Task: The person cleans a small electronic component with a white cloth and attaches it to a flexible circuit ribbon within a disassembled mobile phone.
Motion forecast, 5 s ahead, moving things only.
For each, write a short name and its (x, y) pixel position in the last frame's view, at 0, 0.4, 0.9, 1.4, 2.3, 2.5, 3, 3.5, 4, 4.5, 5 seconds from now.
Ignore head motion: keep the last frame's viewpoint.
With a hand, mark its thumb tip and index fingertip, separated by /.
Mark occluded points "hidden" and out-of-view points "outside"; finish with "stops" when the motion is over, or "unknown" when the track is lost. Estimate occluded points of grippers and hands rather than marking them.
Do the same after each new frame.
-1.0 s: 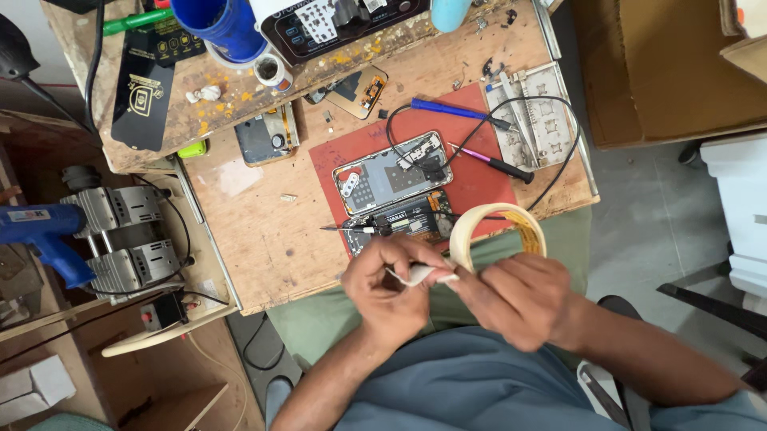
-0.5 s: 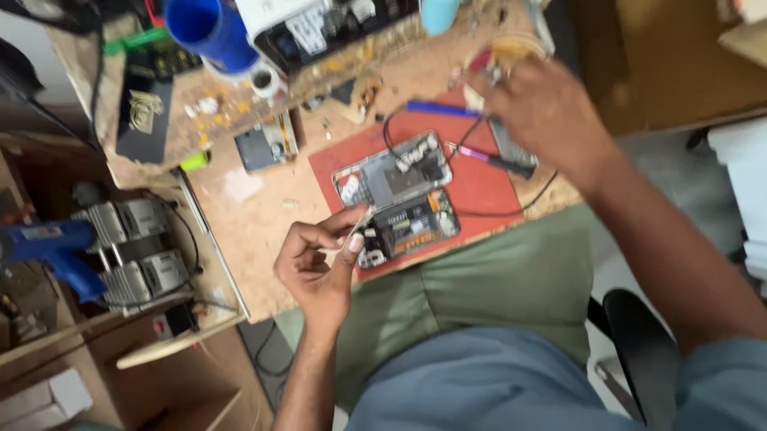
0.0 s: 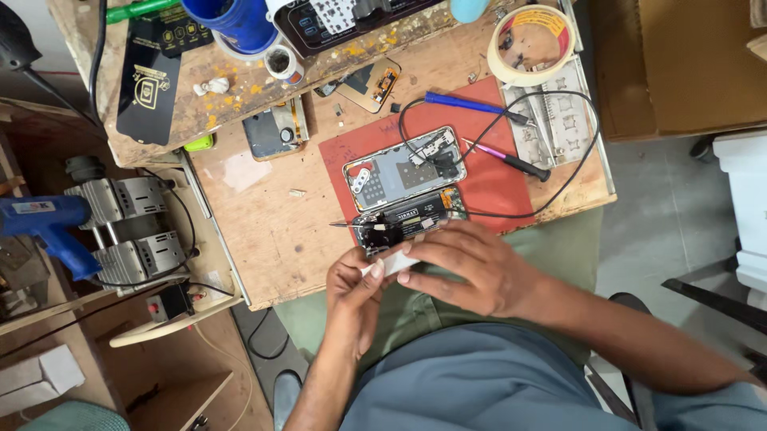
small piece of white tape: (393, 261) (397, 278) (425, 247) (424, 244) (415, 252) (416, 252) (416, 252) (418, 257) (418, 257) (416, 263) (405, 264)
black cable with probe tip: (596, 129) (596, 129) (577, 131) (580, 131) (586, 133) (587, 133) (588, 132) (590, 132) (587, 132) (587, 132) (580, 131)
left hand: (380, 266)/(371, 275) (390, 271)/(393, 269) (378, 255)/(374, 238) (378, 245)/(374, 230) (406, 262)/(400, 236) (406, 260)/(406, 242) (406, 256)/(406, 240) (403, 252)/(407, 239) (408, 249)/(406, 241) (400, 250)/(409, 236) (392, 256)/(390, 239)
right hand: (432, 280)/(407, 268) (432, 296)/(412, 281) (442, 260)/(442, 252) (442, 250)/(430, 240) (436, 259)/(416, 248) (435, 259)/(415, 250) (433, 260)/(418, 249) (433, 262)/(419, 245) (433, 261)/(420, 244) (432, 266)/(433, 246) (438, 275)/(411, 262)

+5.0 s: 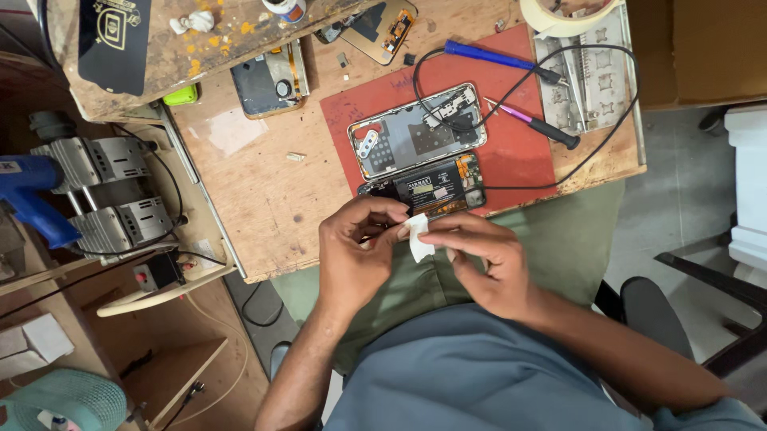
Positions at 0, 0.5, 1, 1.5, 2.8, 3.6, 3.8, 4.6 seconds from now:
small piece of white tape: (418, 237) (422, 226) (428, 221) (434, 222) (453, 233) (448, 224) (449, 228) (454, 226)
black cable with probe tip: (635, 93) (646, 94) (650, 94) (651, 99) (651, 108) (648, 105) (648, 104) (653, 100)
left hand: (404, 228)/(403, 209) (407, 232)/(412, 215) (416, 242)/(409, 214) (422, 243)/(421, 229) (445, 236)/(452, 221) (431, 223)/(439, 210) (431, 224)/(441, 211) (441, 224)/(451, 216)
right hand: (453, 251)/(425, 236) (433, 221)/(426, 214) (430, 229)/(429, 208) (436, 226)/(438, 198) (460, 232)/(459, 208) (450, 237)/(445, 226) (451, 246)/(448, 228) (460, 217)/(463, 210)

